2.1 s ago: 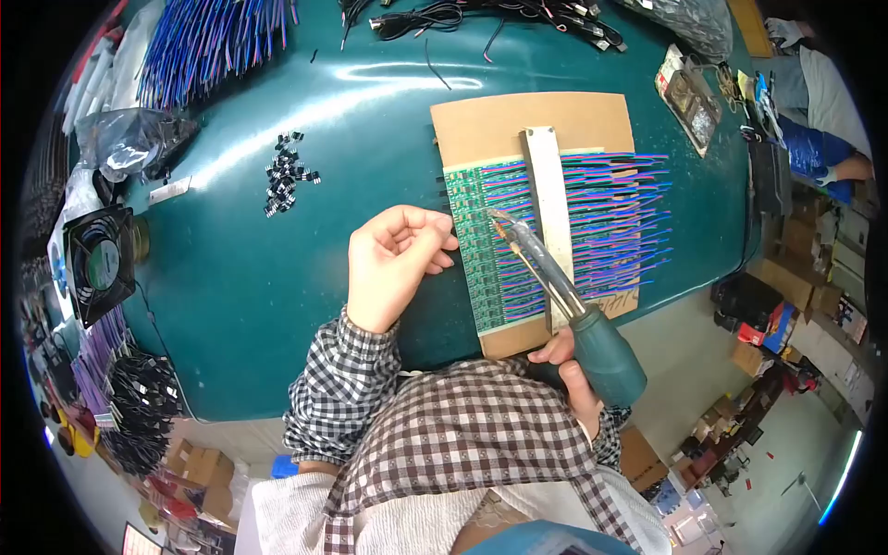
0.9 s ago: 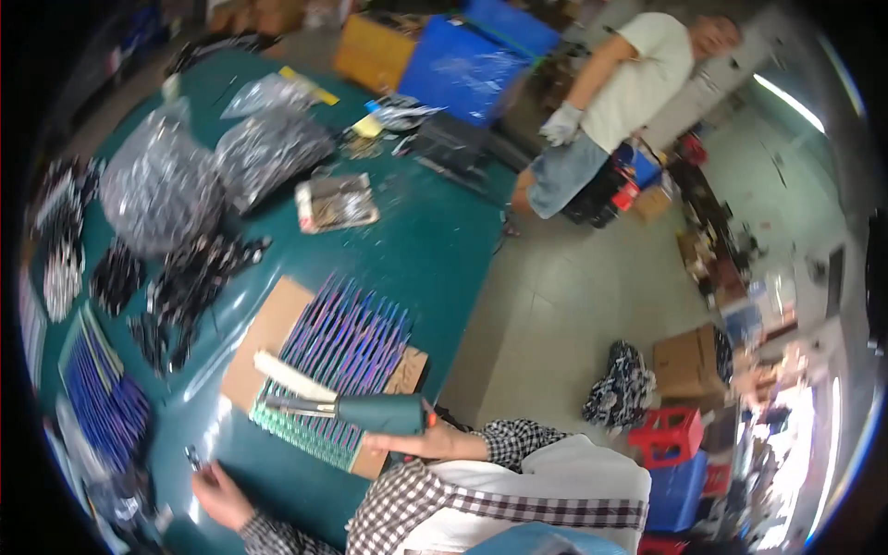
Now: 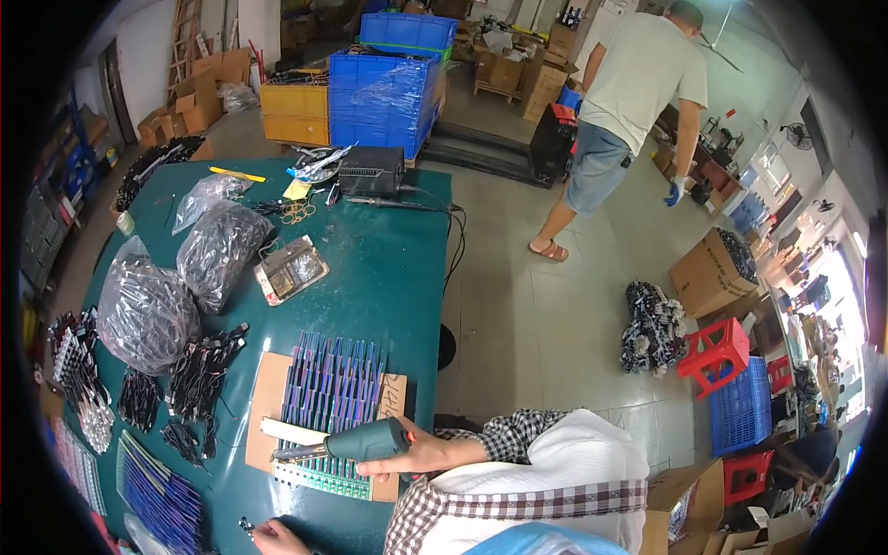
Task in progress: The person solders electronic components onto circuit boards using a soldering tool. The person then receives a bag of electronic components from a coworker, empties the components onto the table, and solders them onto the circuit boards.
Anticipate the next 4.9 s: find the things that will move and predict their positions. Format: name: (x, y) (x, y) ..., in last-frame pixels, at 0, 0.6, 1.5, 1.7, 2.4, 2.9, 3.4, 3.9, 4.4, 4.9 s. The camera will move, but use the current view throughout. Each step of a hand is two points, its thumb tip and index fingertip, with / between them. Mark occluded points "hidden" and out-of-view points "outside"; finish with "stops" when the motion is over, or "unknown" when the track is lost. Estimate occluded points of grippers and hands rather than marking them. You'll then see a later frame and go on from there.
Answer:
green soldering gun: (344, 444) (343, 442) (320, 447) (307, 456) (300, 467) (301, 470) (302, 471) (313, 475) (352, 421) (374, 418)
left hand: (271, 520)/(265, 527) (269, 524)/(267, 524) (282, 525)/(279, 519) (294, 520)/(295, 513) (325, 502)/(319, 497) (329, 502)/(326, 499) (326, 502)/(328, 498) (339, 504)/(338, 500) (328, 504)/(329, 501) (316, 487)/(320, 487)
right hand: (362, 472)/(356, 460) (360, 468)/(352, 455) (340, 476)/(331, 463) (329, 484)/(319, 469) (331, 493)/(311, 463) (337, 494)/(310, 459) (339, 496)/(314, 464) (342, 496)/(320, 466) (365, 458)/(352, 452) (386, 446)/(385, 440)

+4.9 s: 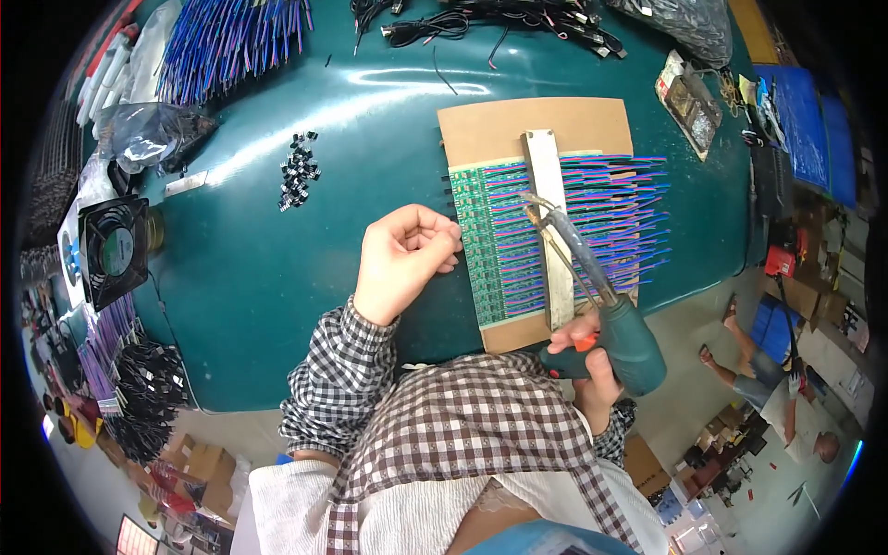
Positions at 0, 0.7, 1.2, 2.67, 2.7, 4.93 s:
green soldering gun: (620, 321) (598, 329) (589, 335) (583, 335) (583, 336) (583, 343)
right hand: (597, 355)/(581, 327) (575, 361)/(562, 326) (560, 365)/(553, 340) (543, 367)/(556, 336) stops

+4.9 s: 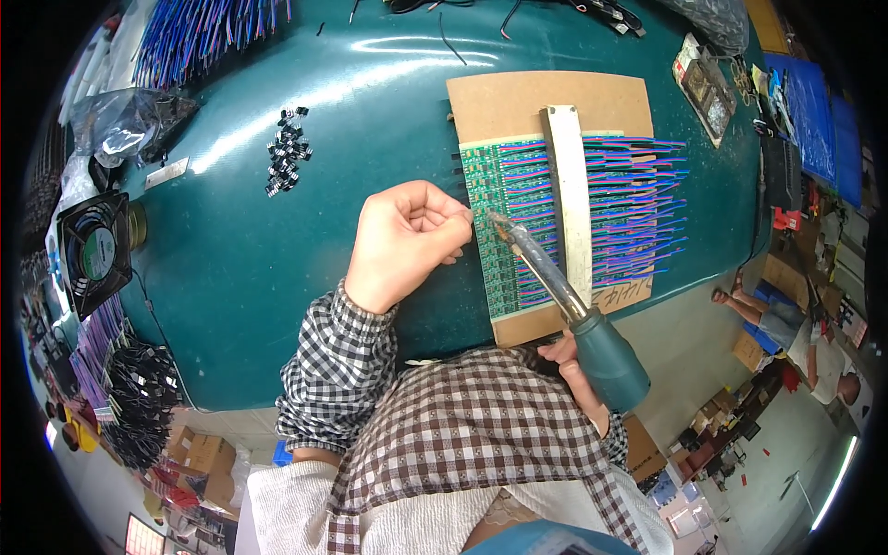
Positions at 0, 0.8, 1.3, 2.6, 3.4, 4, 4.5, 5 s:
green soldering gun: (595, 333) (595, 332) (591, 328) (630, 320) (607, 327) (596, 328) (772, 313) (704, 311)
small black electronic component: (470, 212) (470, 214) (471, 214) (465, 215) (463, 216) (463, 216) (450, 224) (464, 211)
left hand: (465, 221)/(461, 220) (460, 220)/(465, 221) (465, 220)/(464, 219) (453, 221)/(459, 218) (452, 220)/(455, 218) (451, 219)/(457, 220) (444, 221)/(446, 221) (451, 211)/(458, 213)
right hand: (551, 363)/(565, 329) (553, 365)/(564, 334) (549, 364)/(560, 332) (607, 358)/(592, 327) (568, 362)/(571, 339) (553, 363)/(560, 338) (745, 313)/(742, 287) (685, 343)/(668, 305)

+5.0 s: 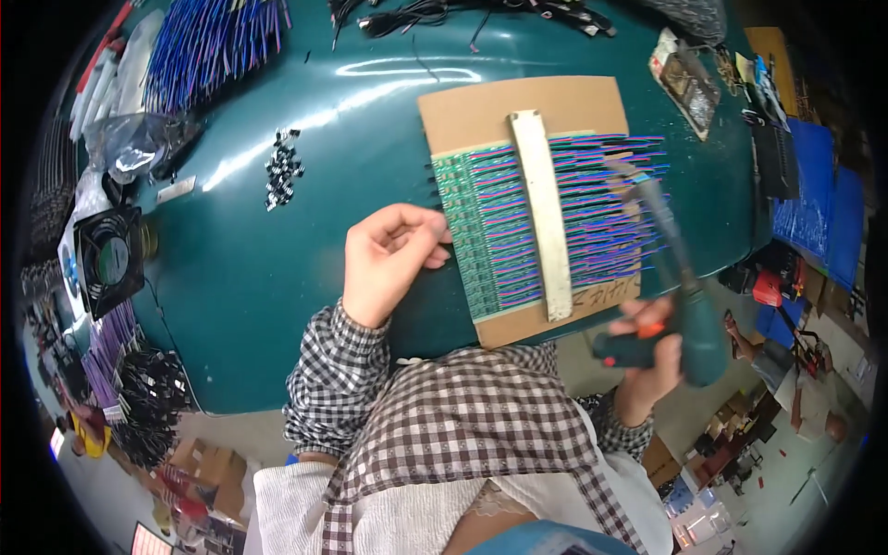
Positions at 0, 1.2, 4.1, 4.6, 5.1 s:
green soldering gun: (691, 308) (577, 330) (578, 335) (583, 335) (605, 322)
right hand: (672, 342)/(654, 305) (532, 367)/(546, 340) (532, 373)/(549, 336) (535, 372)/(551, 339) (577, 357)/(564, 336)

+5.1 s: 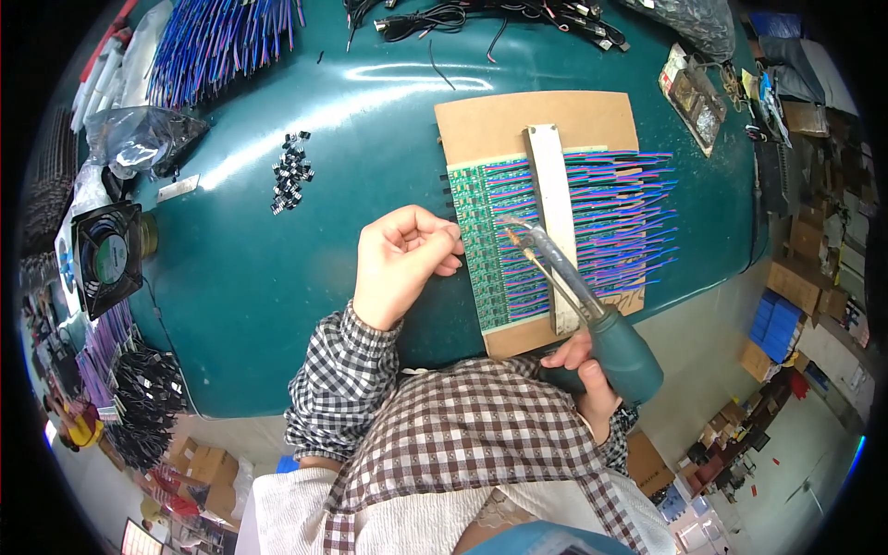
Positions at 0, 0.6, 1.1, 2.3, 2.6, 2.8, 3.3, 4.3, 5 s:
green soldering gun: (612, 332) (642, 309) (647, 305) (763, 126) (779, 152) (743, 195) (726, 198) (653, 305) (618, 325)
left hand: (449, 231)/(453, 234) (446, 230)/(451, 233) (437, 226)/(445, 229) (423, 220)/(429, 214) (423, 218)/(429, 210) (426, 221)/(433, 213) (438, 216)/(442, 209) (444, 227)/(455, 228) (451, 237)/(455, 236)
right hand: (584, 367)/(571, 345) (628, 343)/(608, 313) (633, 340)/(612, 311) (772, 123)/(748, 113) (782, 155)/(760, 143) (746, 193)/(722, 182) (715, 255)/(711, 205) (642, 336)/(621, 305) (602, 361)/(582, 335)

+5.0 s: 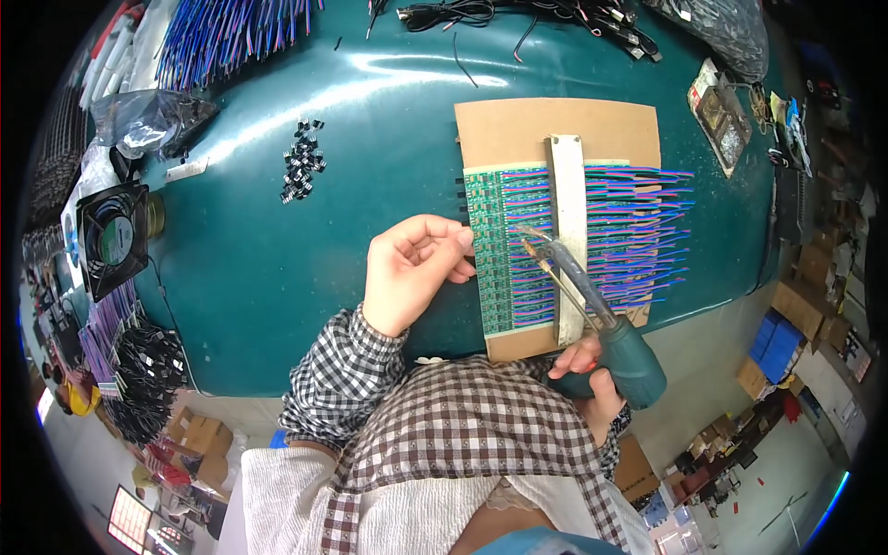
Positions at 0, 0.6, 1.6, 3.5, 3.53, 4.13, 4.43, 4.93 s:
green soldering gun: (620, 341) (631, 329) (662, 303) (671, 318) (672, 314) (618, 295) (611, 260) (667, 282)
small black electronic component: hidden hidden hidden (379, 106) (388, 137) (538, 295) (527, 295) (207, 161)
left hand: (463, 238)/(467, 236) (466, 239)/(470, 239) (321, 126)/(308, 123) (353, 129)/(365, 113) (364, 146)/(387, 125) (516, 302)/(534, 281) (507, 307)/(518, 282) (200, 163)/(206, 163)
right hand: (600, 375)/(583, 346) (613, 366)/(596, 337) (653, 333)/(632, 304) (652, 354)/(631, 312) (654, 357)/(634, 312) (535, 310)/(558, 295) (534, 299)/(550, 273) (611, 313)/(633, 271)

